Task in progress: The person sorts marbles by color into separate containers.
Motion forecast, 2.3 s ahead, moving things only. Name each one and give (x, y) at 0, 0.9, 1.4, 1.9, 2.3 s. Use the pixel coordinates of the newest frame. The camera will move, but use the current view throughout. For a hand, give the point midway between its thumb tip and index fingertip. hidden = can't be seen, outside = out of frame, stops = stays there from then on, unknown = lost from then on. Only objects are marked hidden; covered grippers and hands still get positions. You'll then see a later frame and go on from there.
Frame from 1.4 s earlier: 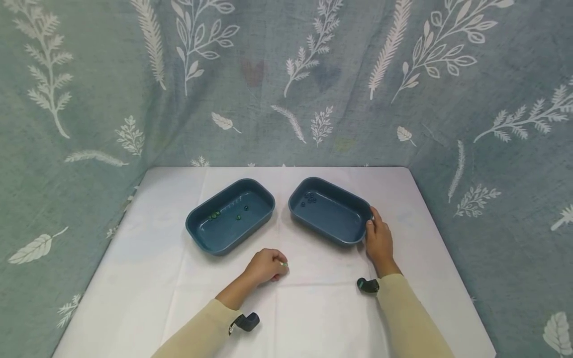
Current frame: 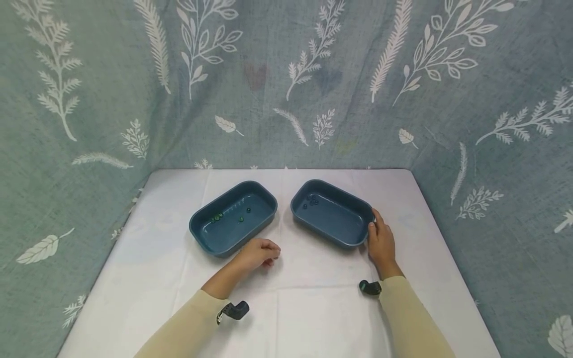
left hand: (269, 251) (254, 229) (244, 216) (233, 207) (227, 203)

